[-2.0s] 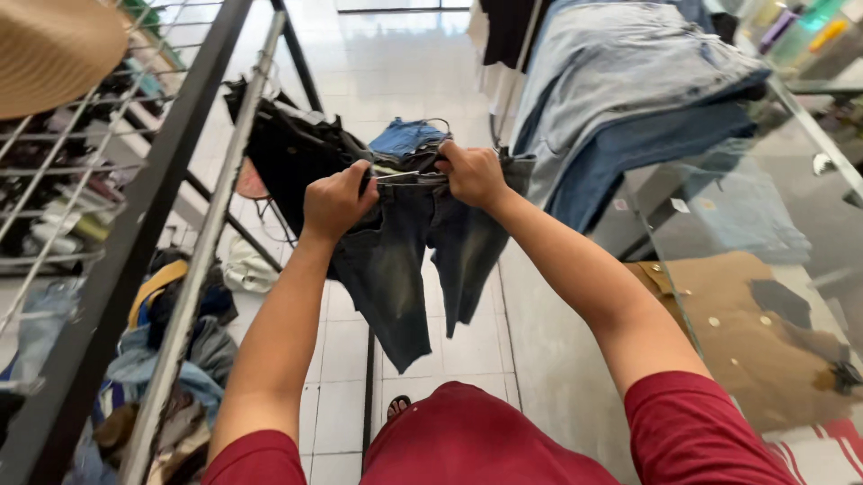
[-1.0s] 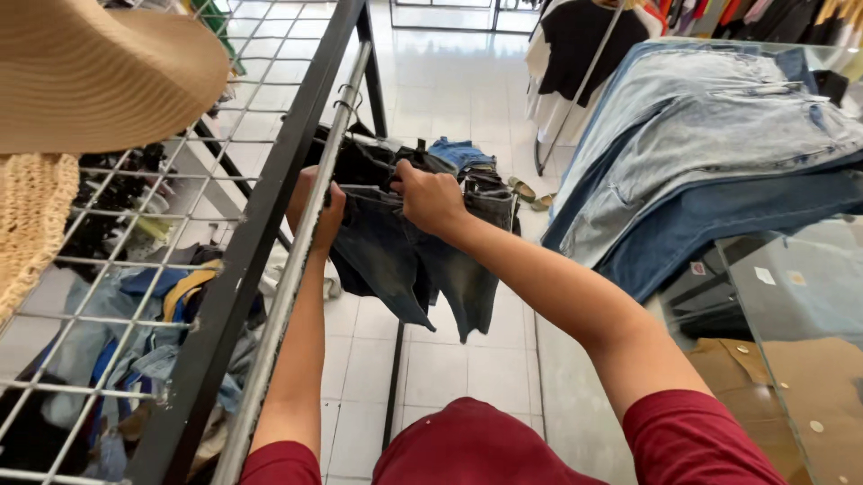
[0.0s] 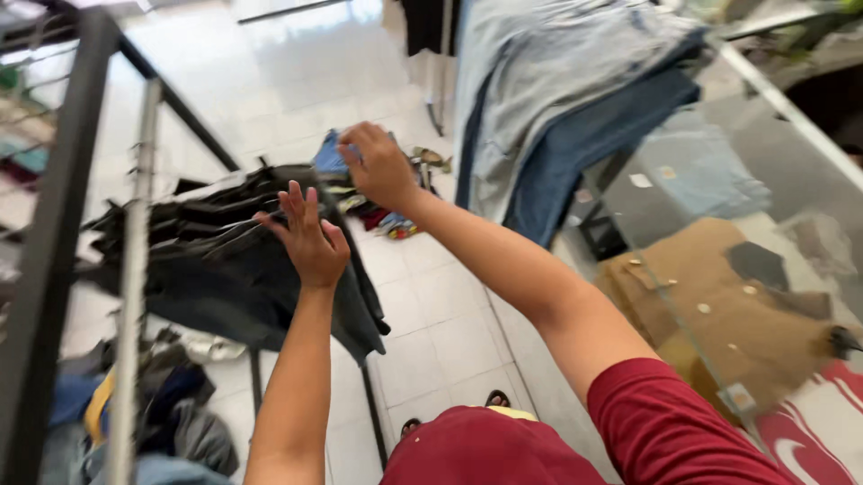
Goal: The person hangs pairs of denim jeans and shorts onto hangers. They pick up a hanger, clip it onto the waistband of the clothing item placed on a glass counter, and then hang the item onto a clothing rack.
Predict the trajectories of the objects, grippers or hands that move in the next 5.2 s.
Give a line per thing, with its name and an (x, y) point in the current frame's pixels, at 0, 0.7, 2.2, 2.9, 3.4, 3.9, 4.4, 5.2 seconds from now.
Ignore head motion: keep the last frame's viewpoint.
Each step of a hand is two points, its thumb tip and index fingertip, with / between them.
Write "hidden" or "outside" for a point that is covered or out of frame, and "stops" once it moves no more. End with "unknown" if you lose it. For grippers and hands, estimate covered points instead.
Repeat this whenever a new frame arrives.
light acid-wash denim shorts: (573, 74) (573, 74) (621, 156) (679, 269) (673, 269) (689, 254) (670, 243) (697, 218)
left hand: (322, 220)/(313, 188) (578, 104)/(580, 74) (713, 244)/(716, 233) (732, 220)/(750, 197) (704, 180)/(708, 173) (725, 155)/(745, 145) (751, 173)/(754, 158) outside
right hand: (336, 148)/(338, 145) (623, 104)/(634, 94) (727, 198)/(745, 210) (784, 254)/(820, 253) (758, 220)/(783, 227) (799, 202)/(823, 212) (783, 238)/(812, 235) outside

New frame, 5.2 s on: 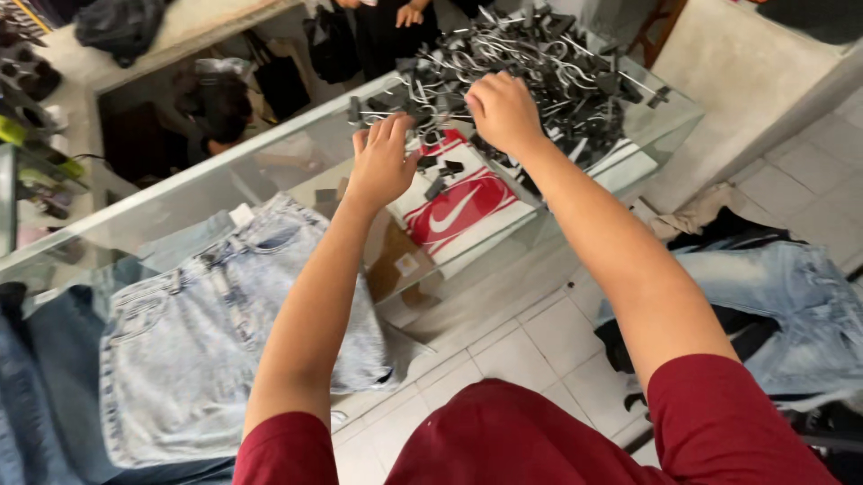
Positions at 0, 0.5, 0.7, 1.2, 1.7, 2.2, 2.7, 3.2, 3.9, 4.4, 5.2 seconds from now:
black and metal clip hanger: hidden (616, 72) (614, 69) (610, 74) (623, 64) (605, 50) (560, 75) (528, 117) (517, 103) (457, 98) (148, 220)
left hand: (413, 157)/(412, 123) (503, 109)/(506, 85) (521, 104)/(524, 80) (547, 101)/(560, 70) (539, 90)/(545, 70) (563, 98)/(556, 82) (497, 84)/(497, 82) (462, 110)/(464, 121) (471, 113)/(468, 122) (406, 110)/(405, 114) (114, 236)/(112, 242)
right hand: (468, 96)/(473, 103) (549, 74)/(551, 56) (565, 67)/(556, 73) (592, 81)/(603, 89) (624, 59)/(619, 62) (615, 51)/(611, 49) (626, 46)/(621, 38) (582, 114)/(567, 115) (556, 112)/(544, 106) (500, 95)/(490, 91) (199, 197)/(189, 196)

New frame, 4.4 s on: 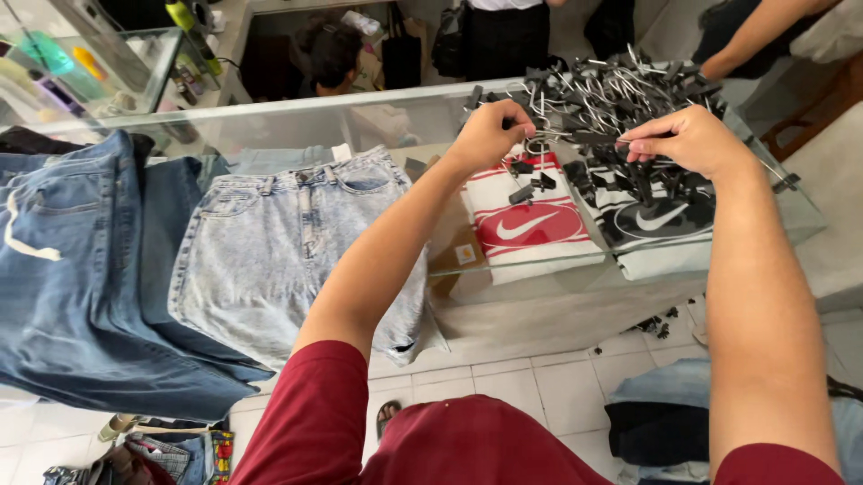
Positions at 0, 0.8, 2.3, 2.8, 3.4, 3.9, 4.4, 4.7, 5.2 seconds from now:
light acid-wash denim shorts: (290, 256) (290, 256) (290, 256) (290, 256) (305, 250) (311, 255) (303, 252) (300, 250) (314, 252)
black and metal clip hanger: (587, 135) (264, 141) (288, 168) (282, 167) (289, 165) (297, 162) (300, 159) (297, 157) (292, 157)
left hand: (530, 128)/(527, 131) (229, 144)/(225, 149) (233, 181)/(228, 170) (234, 193)/(220, 182) (237, 196)/(225, 180) (228, 182)/(218, 179) (221, 183)/(213, 173) (218, 176)/(215, 164) (224, 176)/(221, 168)
right hand: (630, 147)/(620, 140) (312, 138)/(304, 133) (343, 164)/(355, 156) (351, 168)/(359, 157) (225, 180)/(233, 179) (222, 176)/(229, 173) (238, 151)/(235, 150) (237, 154)/(235, 153) (231, 163)/(235, 163)

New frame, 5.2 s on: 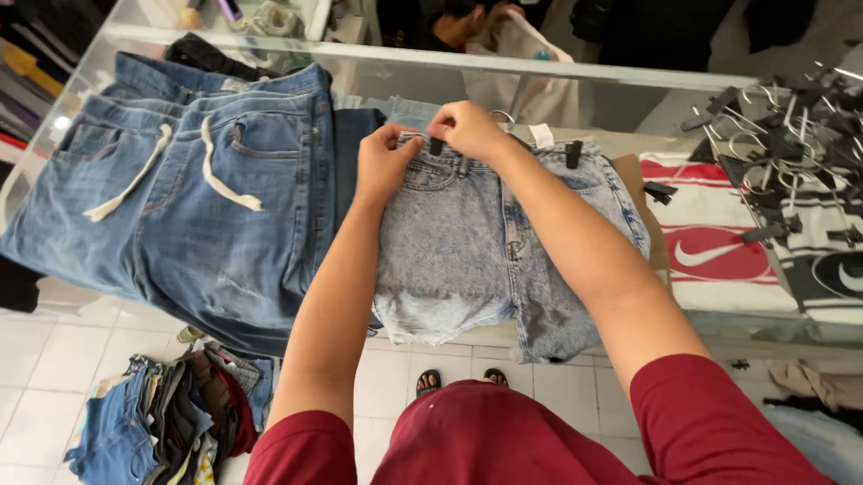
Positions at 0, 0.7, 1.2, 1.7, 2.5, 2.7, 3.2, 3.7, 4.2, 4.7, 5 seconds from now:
left hand: (421, 142)/(417, 133) (478, 158)/(481, 135) (573, 163)/(569, 147) (556, 127)/(561, 125) (577, 131)/(567, 138) (582, 133)/(571, 141) (584, 137)/(567, 139) (585, 121)/(572, 127) (578, 131)/(564, 134) (506, 152)/(500, 128) (480, 146)/(486, 120)
right hand: (428, 128)/(428, 128) (580, 153)/(572, 146) (584, 152)/(582, 147) (574, 140)/(593, 150) (569, 146)/(582, 155) (579, 146)/(583, 152) (584, 159)/(589, 144) (581, 148)/(580, 142) (580, 146)/(584, 139) (547, 156)/(550, 154) (486, 137)/(512, 128)

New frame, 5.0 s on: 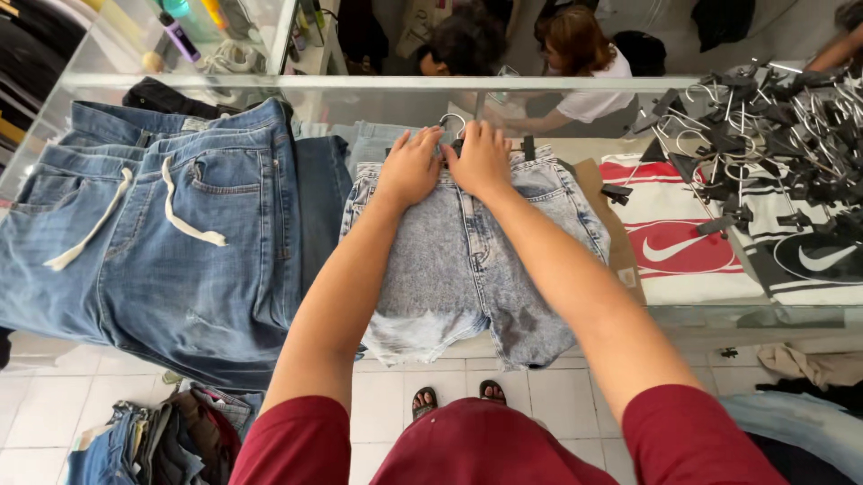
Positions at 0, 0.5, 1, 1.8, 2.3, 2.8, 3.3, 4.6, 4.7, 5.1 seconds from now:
light acid-wash denim shorts: (472, 256) (469, 258) (469, 311) outside outside outside outside outside outside outside
black and metal clip hanger: (454, 148) (444, 155) (387, 246) outside outside outside outside outside outside outside
left hand: (438, 158)/(440, 133) (404, 164)/(392, 167) (369, 293)/(346, 315) outside outside outside outside outside outside outside
right hand: (442, 149)/(466, 138) (436, 141)/(454, 138) (371, 240)/(381, 217) outside outside outside outside outside outside outside

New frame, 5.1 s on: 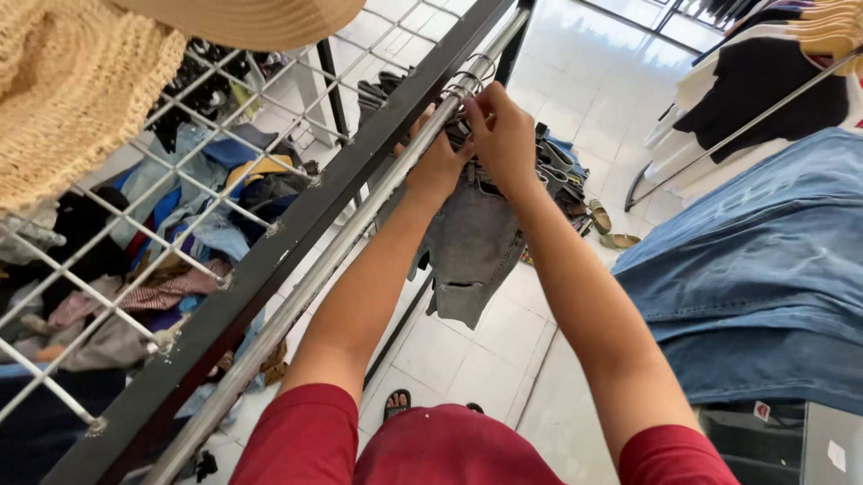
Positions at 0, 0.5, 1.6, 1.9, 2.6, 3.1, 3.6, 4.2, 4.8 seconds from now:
light acid-wash denim shorts: (472, 242) (477, 222) (529, 233) hidden hidden hidden hidden hidden hidden
blue denim shorts with white drawstring: (762, 236) (762, 236) outside outside (843, 336) outside outside outside outside
left hand: (478, 137)/(440, 104) (481, 131)/(435, 103) (857, 310)/outside outside/(862, 296) outside/(842, 474) outside outside outside outside
right hand: (466, 100)/(475, 115) (653, 178)/(655, 179) outside outside outside outside outside outside outside

